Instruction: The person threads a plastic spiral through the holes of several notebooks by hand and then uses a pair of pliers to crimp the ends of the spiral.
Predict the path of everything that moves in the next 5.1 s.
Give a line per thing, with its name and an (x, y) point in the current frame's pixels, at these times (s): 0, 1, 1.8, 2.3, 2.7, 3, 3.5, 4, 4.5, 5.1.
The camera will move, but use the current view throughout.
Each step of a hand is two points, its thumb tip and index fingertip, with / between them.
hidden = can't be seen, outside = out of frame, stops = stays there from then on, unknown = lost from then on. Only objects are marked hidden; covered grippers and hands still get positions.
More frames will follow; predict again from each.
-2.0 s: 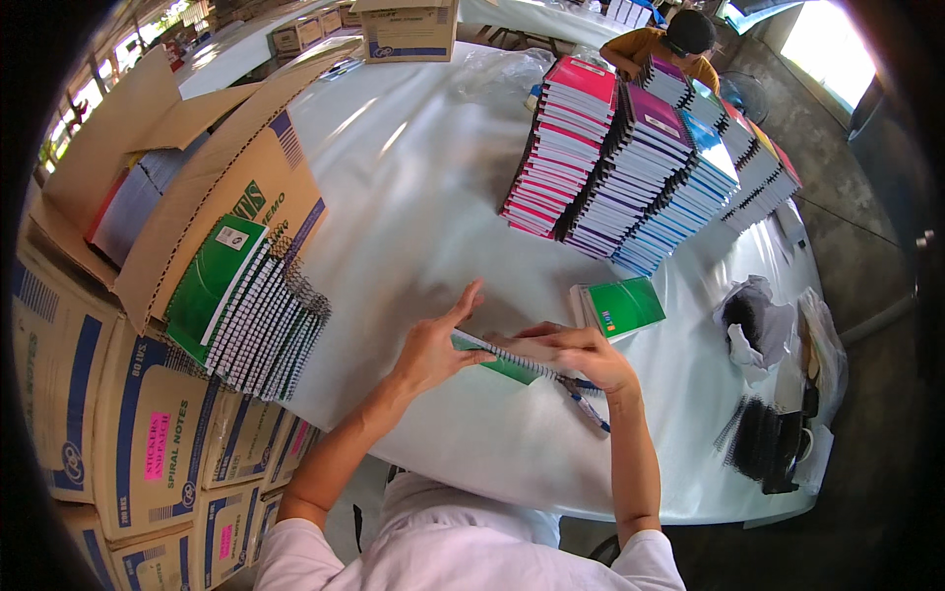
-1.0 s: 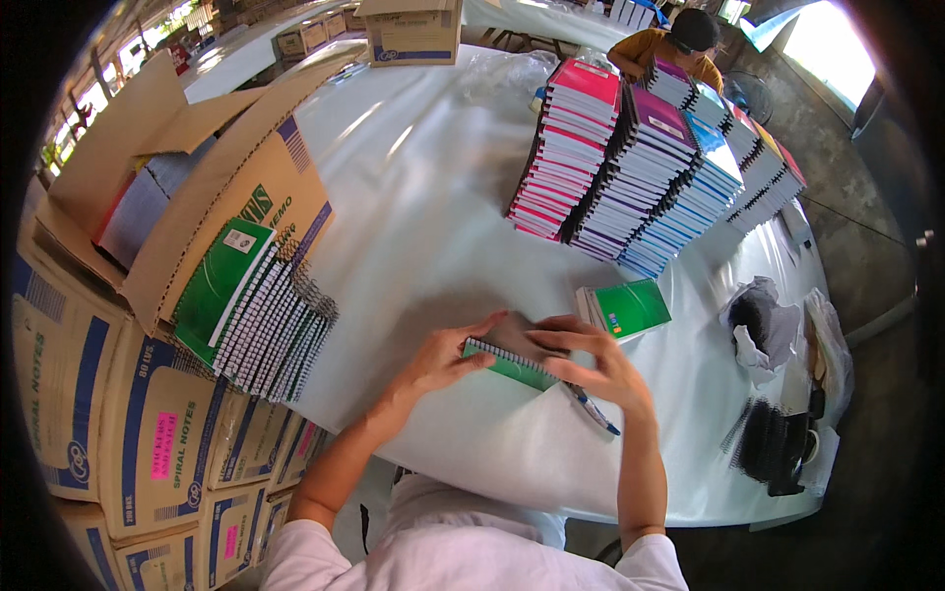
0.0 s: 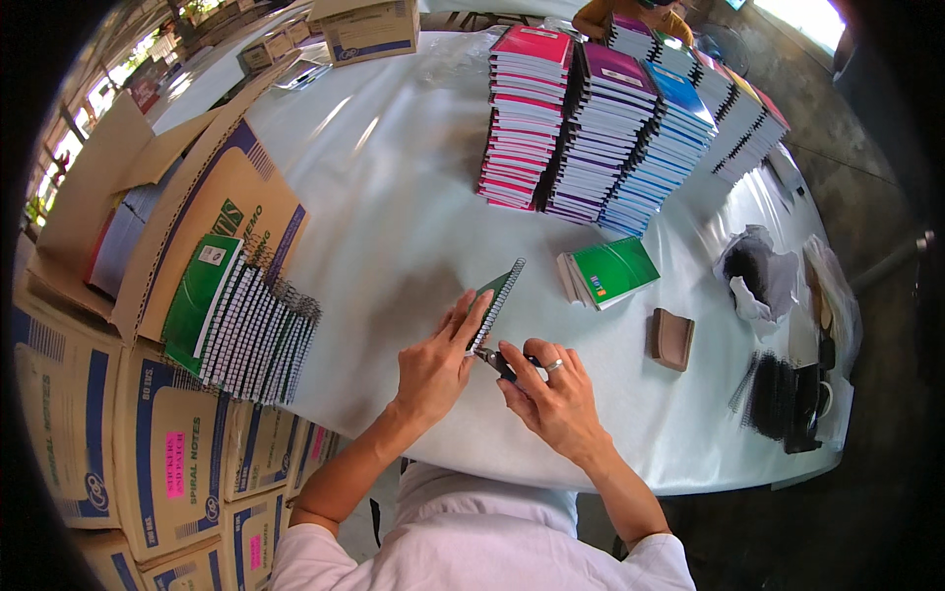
green notebook: (489, 303) (200, 293) stops
green notebook: (614, 269) (614, 269) (616, 261) (616, 262) (615, 257) (637, 226) (611, 251) stops
blue-handled pliers: (506, 363) (572, 356) stops
black plastic spiral: (496, 306) (221, 294) hidden hidden hidden hidden hidden hidden hidden hidden
left hand: (474, 345)/(485, 292) (221, 383)/(199, 288) (441, 371)/(469, 343) (485, 377)/(518, 354) (560, 318)/(585, 295) (587, 246)/(587, 244) (579, 268)/(586, 255) stops
right hand: (503, 384)/(502, 347) (630, 283)/(630, 265) (602, 306)/(585, 303) (604, 306)/(585, 301) (605, 294)/(588, 268) (643, 252)/(654, 224) (607, 284)/(593, 274) (608, 279)/(592, 268) stops

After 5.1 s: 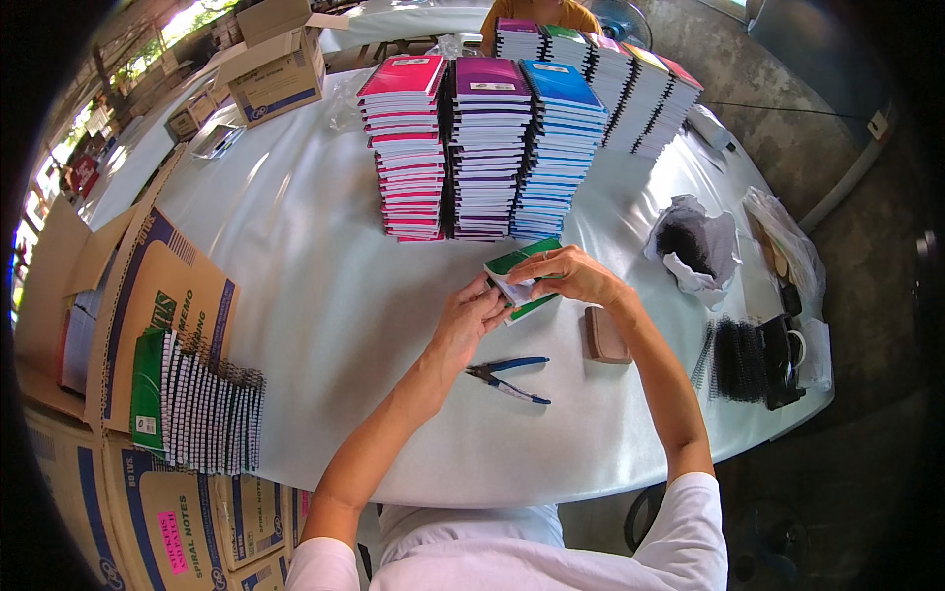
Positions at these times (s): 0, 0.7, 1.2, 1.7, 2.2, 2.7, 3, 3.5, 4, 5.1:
green notebook: (521, 262) (522, 262) (523, 262) (530, 255) (517, 294) (448, 400) (464, 399) (445, 406) (438, 406) (419, 410)
black plastic spiral: hidden hidden hidden hidden hidden hidden hidden (704, 352) (576, 367) (517, 408)
left hand: (499, 289)/(501, 272) (496, 288)/(501, 271) (498, 289)/(502, 273) (519, 293)/(504, 264) (509, 287)/(521, 267) (424, 414)/(399, 351) (453, 401)/(425, 336) (462, 417)/(475, 374) (464, 408)/(469, 364) (480, 413)/(485, 365)
right hand: (530, 296)/(508, 280) (526, 301)/(506, 286) (529, 296)/(510, 280) (551, 274)/(549, 250) (528, 342)/(522, 321) (466, 402)/(474, 385) (465, 411)/(458, 390) (708, 331)/(716, 333) (555, 373)/(545, 361) (481, 415)/(485, 402)

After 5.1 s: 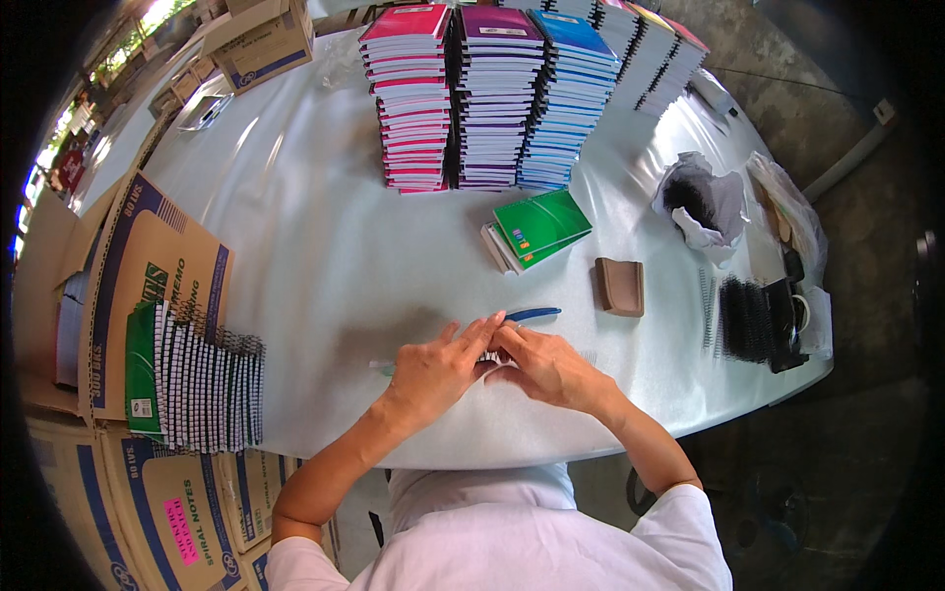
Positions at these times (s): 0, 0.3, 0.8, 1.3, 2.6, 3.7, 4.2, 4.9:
green notebook: (428, 366) (425, 369) (433, 365) (423, 362) (418, 340) (407, 306) (412, 296) (164, 310)
blue-handled pliers: (523, 318) (523, 318) (523, 318) (523, 318) (523, 318) (523, 318) (434, 360) (495, 322)
brown rubber pad: (620, 287) (614, 283) (512, 324) (478, 341) (436, 312) (612, 296) stops
black plastic spiral: (532, 361) (526, 363) (513, 376) (520, 371) (449, 334) (420, 306) (421, 298) (189, 309)
left hand: (492, 367)/(497, 317) (490, 385)/(500, 336) (451, 387)/(445, 309) (456, 376)/(443, 295) (422, 347)/(376, 268) (416, 344)/(405, 297) (407, 341)/(398, 288) (209, 371)/(153, 307)
right hand: (494, 369)/(499, 355) (597, 323)/(583, 293) (533, 319)/(513, 316) (512, 341)/(482, 337) (470, 301)/(444, 308) (563, 326)/(565, 295) (449, 379)/(433, 346) (497, 334)/(488, 312)

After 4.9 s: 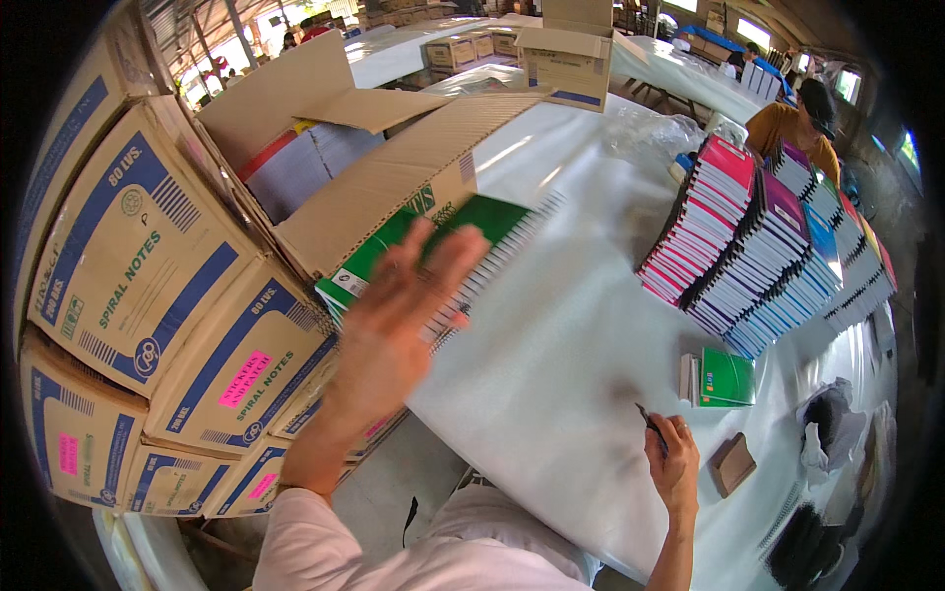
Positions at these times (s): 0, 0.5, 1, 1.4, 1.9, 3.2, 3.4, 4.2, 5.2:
green notebook: (475, 244) (385, 253) (401, 226) (375, 261) (366, 259) stops
green notebook: (725, 377) (725, 377) (725, 377) (725, 377) (725, 377) (586, 422) (590, 425) (590, 419) (600, 426)
brown rubber pad: (731, 464) (731, 464) (731, 464) (731, 464) (731, 464) (731, 464) (731, 464) (731, 464) (655, 436)
black plastic spiral: (498, 262) (387, 266) hidden hidden hidden hidden hidden hidden hidden
black plastic spiral: hidden hidden hidden hidden hidden (787, 528) (795, 502) (655, 450) (662, 472)
large open cardboard box: (347, 165) (347, 165) (339, 148) (357, 171) stops
left hand: (461, 315)/(476, 235) (363, 298)/(376, 253) (310, 217)/(322, 165) (340, 319)/(335, 273) (340, 367)/(316, 321) (617, 453)/(646, 424) (617, 451)/(646, 416) (618, 444)/(649, 414) (608, 446)/(652, 388)
right hand: (648, 438)/(653, 418) (574, 400)/(571, 375) (448, 229)/(445, 199) (421, 205)/(428, 211) (651, 272)/(659, 258) (786, 497)/(792, 501) (792, 496)/(794, 496) (644, 455)/(649, 440) (671, 458)/(650, 438)

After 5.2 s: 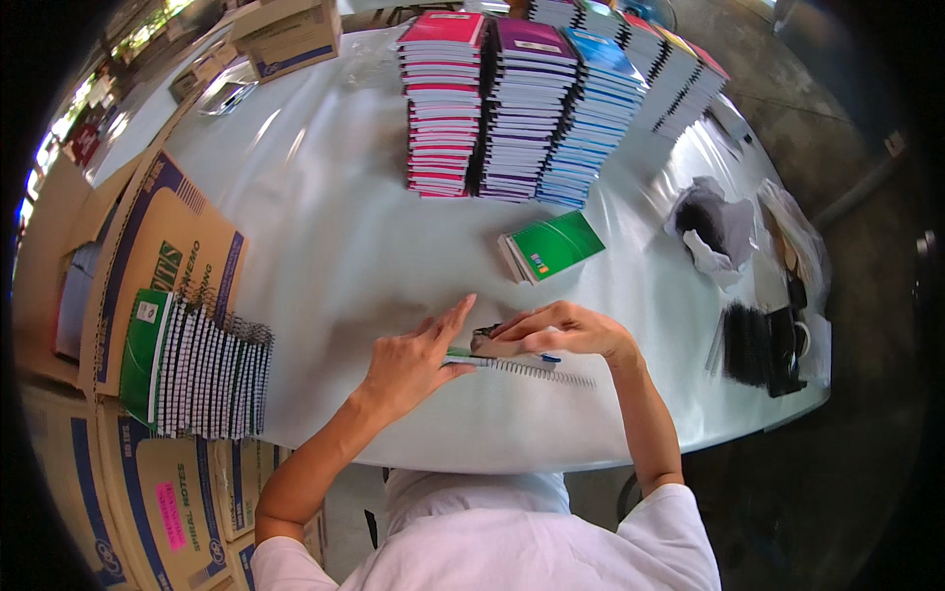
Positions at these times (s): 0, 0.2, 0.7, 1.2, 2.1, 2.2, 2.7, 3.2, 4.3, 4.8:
green notebook: (450, 358) (456, 356) (458, 346) (443, 340) (442, 329) (439, 330) (435, 324) (433, 328) (434, 331) (429, 344)
brown rubber pad: (502, 344) (495, 334) (495, 320) (467, 333) (423, 312) (419, 312) (401, 288) (401, 288) (401, 288) (430, 297)
black plastic spiral: (537, 372) (526, 359) (519, 341) (515, 350) (480, 323) (477, 323) (476, 310) (473, 312) (485, 311) (478, 350)
left hand: (471, 372)/(474, 296) (469, 368)/(466, 291) (466, 354)/(458, 282) (457, 351)/(452, 282) (433, 336)/(427, 283) (431, 336)/(427, 288) (427, 327)/(430, 306) (428, 331)/(428, 308) (429, 335)/(430, 310) (420, 353)/(431, 326)
right hand: (536, 356)/(507, 344) (529, 341)/(502, 334) (531, 316)/(499, 312) (507, 330)/(487, 322) (478, 303)/(458, 293) (471, 304)/(456, 291) (448, 309)/(445, 298) (447, 319)/(443, 309) (454, 323)/(450, 314) (475, 321)/(453, 291)

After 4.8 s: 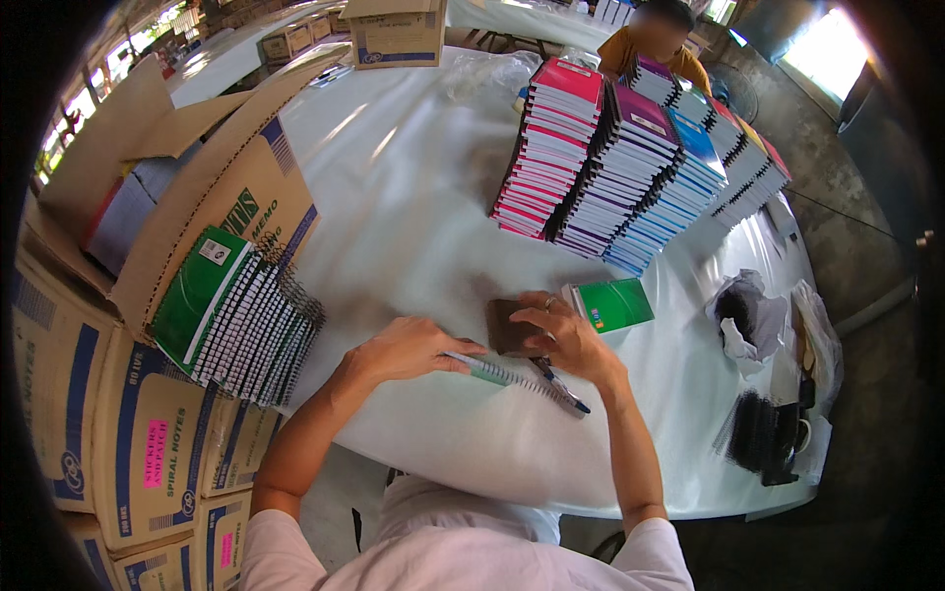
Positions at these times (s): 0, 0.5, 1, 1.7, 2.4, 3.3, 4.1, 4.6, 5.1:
green notebook: (475, 368) (483, 364) (486, 357) (482, 361) (478, 348) (481, 324) (200, 294) stops
blue-handled pliers: (561, 387) (561, 387) (561, 387) (561, 387) (561, 387) (499, 388) (560, 386) stops
brown rubber pad: (515, 327) (490, 349) (507, 338) (484, 337) (656, 373) (658, 389) stops
black plastic spiral: (524, 384) (522, 368) (514, 356) (503, 361) (491, 337) (492, 329) (219, 304) hidden hidden
left hand: (468, 374)/(483, 351) (474, 368)/(485, 312) (475, 364)/(472, 284) (470, 355)/(441, 278) (464, 358)/(466, 314) (460, 364)/(479, 312) (216, 365)/(204, 285) (282, 413)/(266, 358) (521, 376)/(554, 349)
right hand: (524, 357)/(512, 325) (532, 358)/(513, 340) (537, 348)/(515, 336) (508, 340)/(493, 332) (653, 396)/(663, 366) (493, 409)/(492, 377) (584, 369)/(579, 354) (635, 297)/(642, 306) (602, 326)/(604, 302)

